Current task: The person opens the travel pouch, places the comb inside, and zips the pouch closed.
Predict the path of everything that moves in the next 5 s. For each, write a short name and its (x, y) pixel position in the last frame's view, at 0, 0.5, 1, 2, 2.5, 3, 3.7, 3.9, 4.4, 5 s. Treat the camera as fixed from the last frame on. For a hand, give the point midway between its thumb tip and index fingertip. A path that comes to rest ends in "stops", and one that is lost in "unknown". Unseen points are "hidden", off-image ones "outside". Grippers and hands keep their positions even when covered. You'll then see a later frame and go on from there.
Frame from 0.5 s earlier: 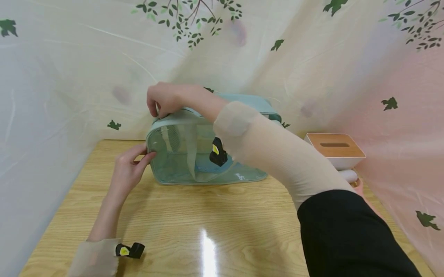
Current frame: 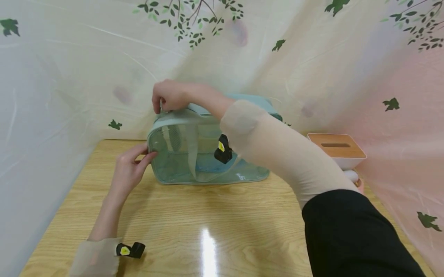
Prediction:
right hand: (162, 108) (170, 107) (172, 105) (185, 96) (194, 97) (202, 96) (218, 93) (221, 93) (234, 91) (247, 93)

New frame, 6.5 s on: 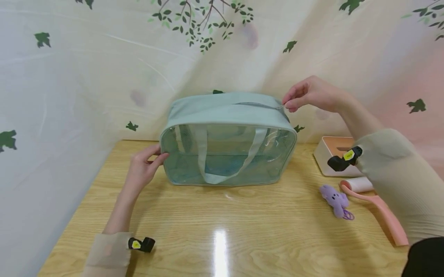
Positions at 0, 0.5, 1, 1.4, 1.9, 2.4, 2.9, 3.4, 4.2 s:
right hand: (285, 105) (291, 110) (297, 117) (299, 120) (301, 126) (300, 130) (298, 138) (297, 145) (295, 149)

